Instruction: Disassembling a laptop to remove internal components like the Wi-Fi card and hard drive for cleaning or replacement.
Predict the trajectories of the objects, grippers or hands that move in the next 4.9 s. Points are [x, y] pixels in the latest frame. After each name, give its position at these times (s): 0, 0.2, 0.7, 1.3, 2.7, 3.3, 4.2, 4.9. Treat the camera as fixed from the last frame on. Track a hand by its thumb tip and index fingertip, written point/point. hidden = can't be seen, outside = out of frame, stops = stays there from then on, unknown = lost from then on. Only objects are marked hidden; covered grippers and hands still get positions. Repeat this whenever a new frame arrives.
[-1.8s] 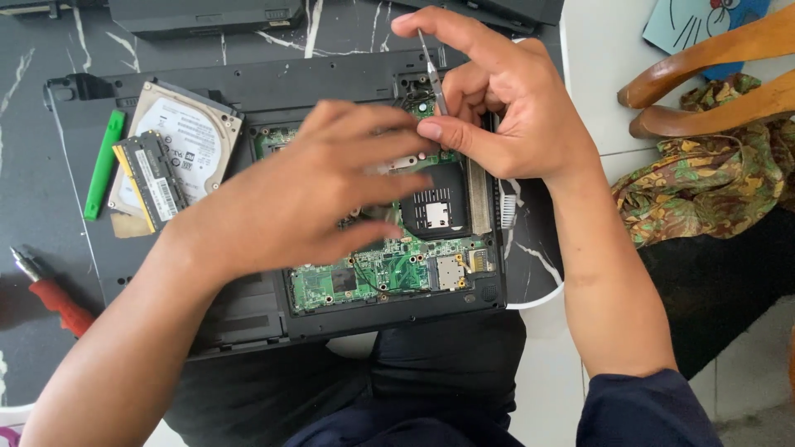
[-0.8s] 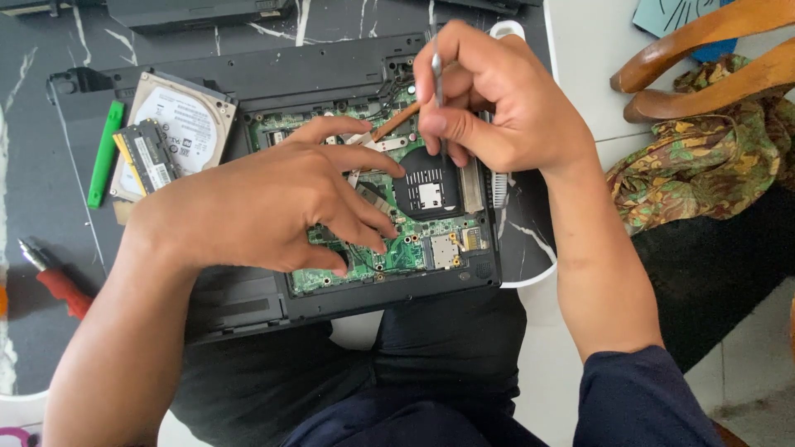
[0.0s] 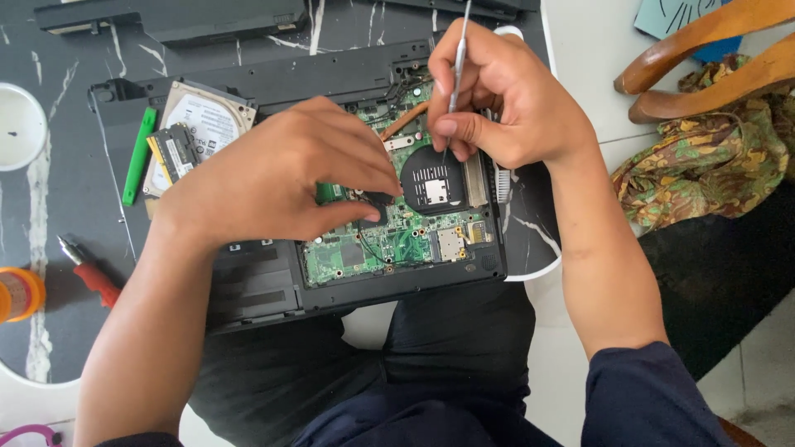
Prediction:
silver metal tweezers: [457, 75] [458, 76] [464, 67] [465, 73] [465, 67] [471, 70] [525, 102] [511, 118]
left hand: [363, 218]/[387, 199] [366, 224]/[395, 195] [377, 241]/[395, 190] [368, 236]/[395, 195] [374, 218]/[386, 197] [369, 195]/[374, 195] [379, 239]/[388, 173] [367, 255]/[366, 208]
right hand: [435, 131]/[452, 88] [435, 129]/[452, 88] [441, 128]/[466, 98] [444, 132]/[468, 104] [444, 121]/[470, 101] [451, 127]/[473, 106] [491, 106]/[491, 96] [482, 123]/[470, 116]

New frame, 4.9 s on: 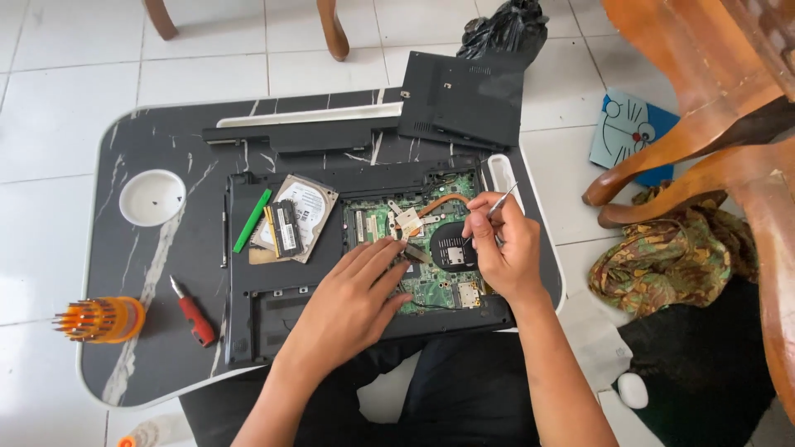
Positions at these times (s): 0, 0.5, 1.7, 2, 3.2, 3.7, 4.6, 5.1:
left hand: [408, 293]/[410, 260] [403, 296]/[402, 269] [398, 297]/[404, 282] [398, 296]/[406, 281] [395, 295]/[400, 277] [393, 296]/[398, 276] [391, 284]/[396, 265] [391, 287]/[396, 266]
right hand: [477, 211]/[471, 209] [472, 213]/[472, 204] [480, 221]/[471, 217] [482, 220]/[474, 215] [478, 224]/[488, 198] [475, 221]/[483, 198] stops

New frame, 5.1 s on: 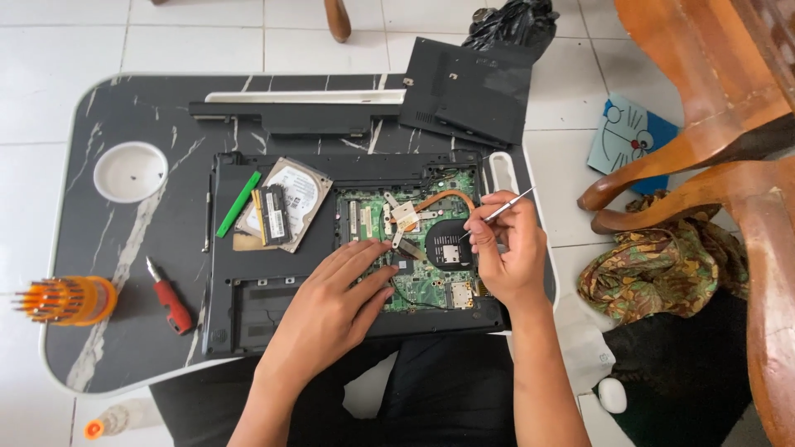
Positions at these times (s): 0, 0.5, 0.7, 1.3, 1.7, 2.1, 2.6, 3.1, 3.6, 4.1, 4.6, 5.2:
left hand: [388, 295]/[394, 273] [390, 294]/[394, 272] [391, 293]/[395, 271] [391, 294]/[396, 272] [391, 294]/[397, 272] [393, 293]/[397, 272] [392, 292]/[396, 270] [391, 291]/[397, 271] [384, 280]/[385, 268] [418, 299]/[403, 285] [409, 261]/[415, 244] [423, 276]/[430, 271]
right hand: [471, 221]/[485, 200] [474, 222]/[489, 202] [473, 223]/[488, 203] [474, 221]/[488, 202] [474, 221]/[488, 200] [473, 224]/[490, 203] [473, 223]/[487, 203] [476, 221]/[489, 203] [483, 214]/[500, 200] [479, 218]/[486, 200] [472, 224]/[474, 208] [473, 230]/[482, 223]

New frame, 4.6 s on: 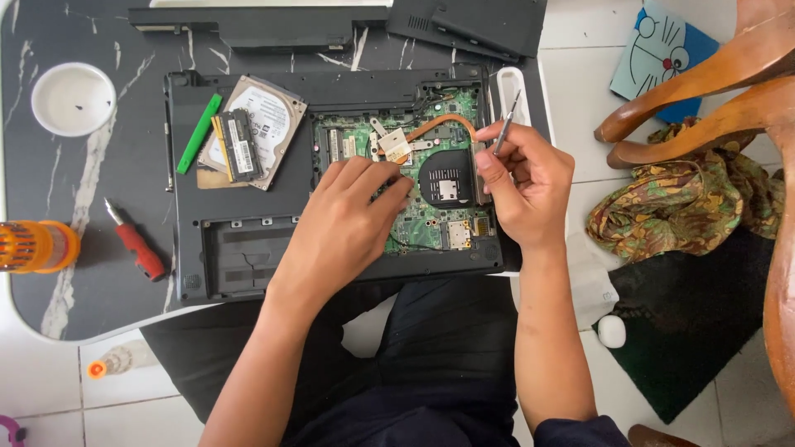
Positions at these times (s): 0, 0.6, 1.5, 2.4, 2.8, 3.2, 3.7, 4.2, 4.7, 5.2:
silver metal tweezers: [501, 138] [505, 145] [482, 163] [504, 148] [509, 152] [510, 159] [514, 160] [518, 162] [525, 161] [517, 173]
left hand: [400, 204]/[407, 184] [416, 220]/[424, 214] [456, 249]/[446, 218] [440, 224]/[451, 221] [457, 223]/[462, 214] [467, 216]/[463, 207] [469, 214]/[467, 204] [463, 224]/[466, 233] [466, 221]/[472, 224] [450, 249]/[445, 217]
right hand: [476, 157]/[480, 137] [476, 165]/[488, 156] [458, 194]/[471, 189] [478, 173]/[482, 157] [487, 174]/[489, 162] [487, 177]/[489, 175] [492, 177]/[494, 175] [497, 176]/[498, 174] [504, 173]/[506, 172] [481, 197]/[497, 186]

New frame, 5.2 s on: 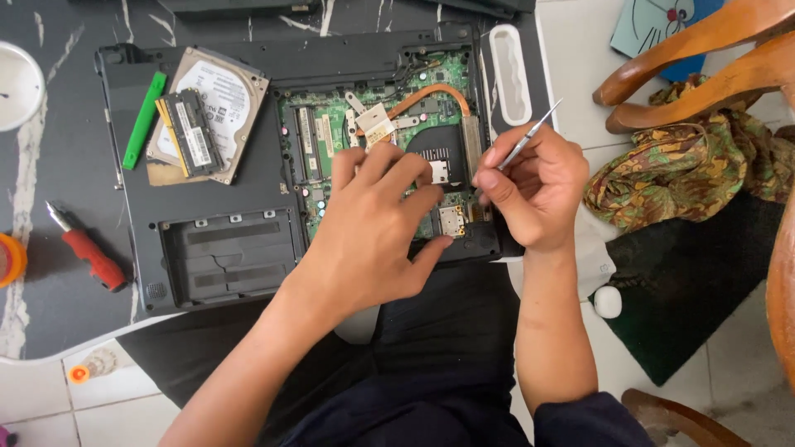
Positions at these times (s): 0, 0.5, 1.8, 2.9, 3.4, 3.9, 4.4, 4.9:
silver metal tweezers: [519, 148] [512, 149] [511, 149] [517, 138] [481, 175] [456, 178] [439, 179] [446, 181]
left hand: [443, 237]/[438, 203] [445, 242]/[447, 221] [417, 254]/[424, 218] [443, 236]/[426, 217] [415, 259]/[411, 195] [405, 245]/[396, 233] [402, 238]/[392, 240] [426, 262]/[405, 209]
right hand: [477, 176]/[496, 163] [470, 179]/[493, 168] [471, 175]/[489, 168] [478, 167]/[495, 157] [452, 243]/[467, 198] [455, 243]/[456, 196] stops

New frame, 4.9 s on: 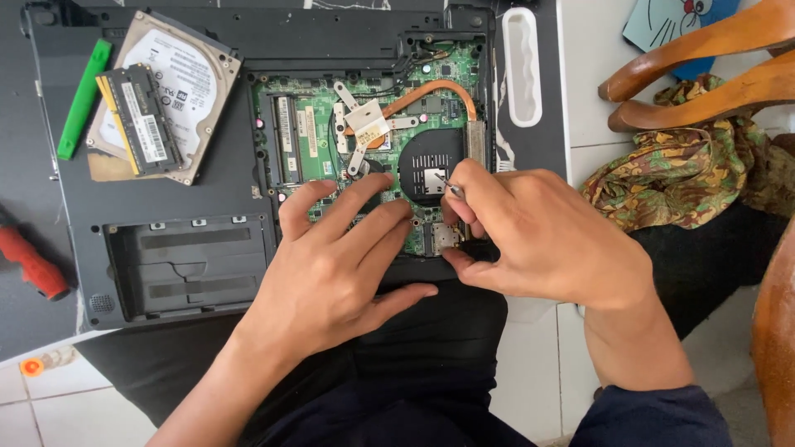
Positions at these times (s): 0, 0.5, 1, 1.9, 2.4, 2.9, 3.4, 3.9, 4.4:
silver metal tweezers: [456, 190] [446, 196] [476, 203] [433, 202] [429, 204] [457, 198] [537, 211] [535, 203] [637, 143]
small Wi-Fi card: [446, 236] [445, 238] [445, 241] [443, 238] [442, 239] [448, 240] [447, 262] [454, 271] [460, 280]
left hand: [428, 283]/[408, 223] [426, 288]/[408, 224] [425, 288]/[409, 224] [430, 290]/[410, 225] [430, 287]/[412, 228] [430, 288]/[414, 225] [437, 288]/[434, 252] [428, 285]/[436, 285] [443, 295]/[449, 288]
right hand: [458, 261]/[466, 208] [461, 260]/[465, 210] [464, 262]/[465, 215] [459, 257]/[460, 204] [463, 252]/[456, 201] [463, 260]/[473, 220] [476, 269]/[534, 241] [509, 236]/[518, 200] [590, 145]/[595, 150]

